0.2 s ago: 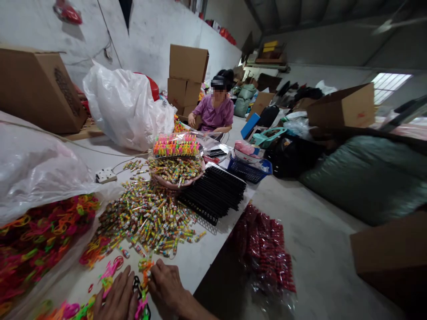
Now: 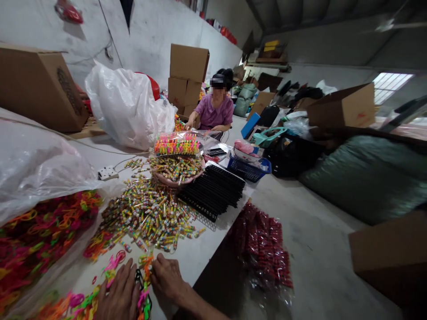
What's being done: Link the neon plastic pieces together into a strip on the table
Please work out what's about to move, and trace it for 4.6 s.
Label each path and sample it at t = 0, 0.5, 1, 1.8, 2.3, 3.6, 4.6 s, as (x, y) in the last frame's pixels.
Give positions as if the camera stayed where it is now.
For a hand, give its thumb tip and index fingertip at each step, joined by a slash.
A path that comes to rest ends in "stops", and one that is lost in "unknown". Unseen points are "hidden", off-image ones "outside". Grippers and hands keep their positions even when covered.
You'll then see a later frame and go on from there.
assembled strip of neon plastic pieces: (113, 300) (106, 314) outside outside outside outside outside
small orange and yellow plastic piece: (145, 264) (146, 265) (138, 269) (138, 269) (138, 269) (136, 270) outside
left hand: (131, 287)/(138, 266) (129, 286)/(139, 268) (124, 287)/(133, 268) outside/(75, 302) (122, 272)/(127, 256) (138, 286)/(138, 276) outside
right hand: (153, 277)/(151, 270) (153, 276)/(150, 269) (151, 282)/(151, 281) (158, 296)/(163, 297) (145, 270)/(149, 271) (142, 282)/(141, 277) outside

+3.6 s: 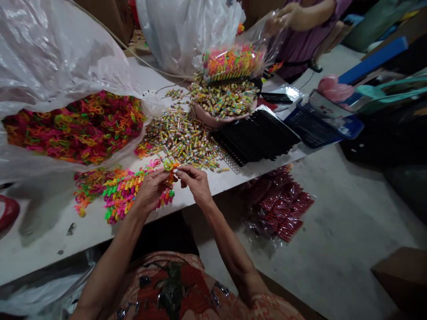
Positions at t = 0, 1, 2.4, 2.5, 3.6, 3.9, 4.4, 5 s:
small orange and yellow plastic piece: (171, 169) (190, 213) (176, 169) (174, 168) (173, 171) (173, 170) (170, 170) (167, 170)
left hand: (173, 172)/(173, 169) (192, 204)/(188, 204) (169, 183)/(174, 176) (172, 186)/(177, 179) (162, 177)/(167, 166) (163, 176)/(167, 165) (173, 176)/(173, 165) (144, 173)/(149, 162)
right hand: (176, 170)/(175, 170) (196, 209)/(197, 209) (174, 175)/(176, 174) (172, 174)/(174, 174) (170, 177)/(170, 177) (170, 175)/(171, 177) (171, 179)/(169, 180) (175, 175)/(173, 174)

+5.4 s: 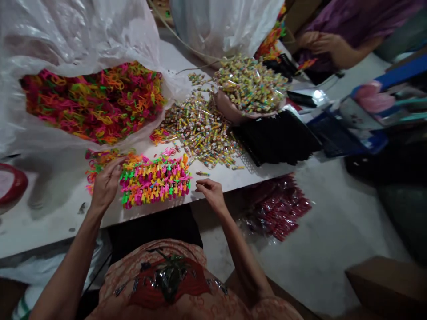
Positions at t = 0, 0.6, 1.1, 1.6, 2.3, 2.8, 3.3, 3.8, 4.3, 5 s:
small orange and yellow plastic piece: (185, 162) (185, 163) (187, 163) (202, 152) (193, 161) (186, 167) (186, 171) hidden hidden hidden
left hand: (120, 164)/(125, 158) (181, 161)/(183, 154) (182, 164)/(183, 157) (200, 156)/(200, 150) (187, 147)/(190, 143) (188, 151)/(188, 149) (190, 160)/(192, 152) (172, 147)/(176, 143) (174, 161)/(177, 159) (157, 165)/(160, 159)
right hand: (196, 182)/(196, 182) (186, 169)/(185, 172) (185, 166)/(185, 168) (191, 158)/(192, 160) (187, 165)/(190, 166) (185, 168)/(186, 169) (184, 169)/(185, 171) (189, 169)/(186, 170) (187, 160)/(179, 160) (167, 158)/(160, 158)

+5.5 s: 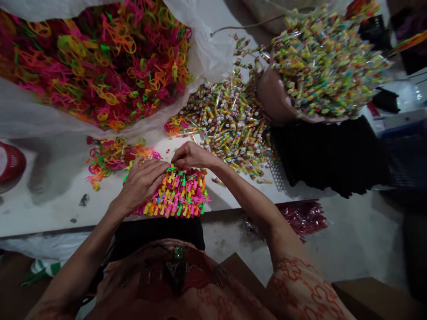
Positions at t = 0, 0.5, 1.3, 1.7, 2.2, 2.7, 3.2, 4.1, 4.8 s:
assembled strip of neon plastic pieces: (167, 189) (166, 192) (162, 197) (163, 188) (161, 191) (159, 191) (168, 206) (168, 207) (171, 194)
left hand: (163, 175)/(171, 166) (163, 172)/(169, 169) (145, 190)/(157, 175) (148, 201)/(158, 186) (161, 193)/(171, 177) (131, 174)/(144, 161) (125, 210)/(130, 192) (154, 188)/(159, 167) (160, 160)/(163, 144)
right hand: (175, 164)/(172, 168) (167, 183)/(166, 182) (176, 200)/(174, 190) (149, 213)/(159, 198) (166, 190)/(164, 185) (167, 211)/(173, 182) (193, 211)/(212, 192) (177, 196)/(182, 179) (185, 171)/(194, 151)

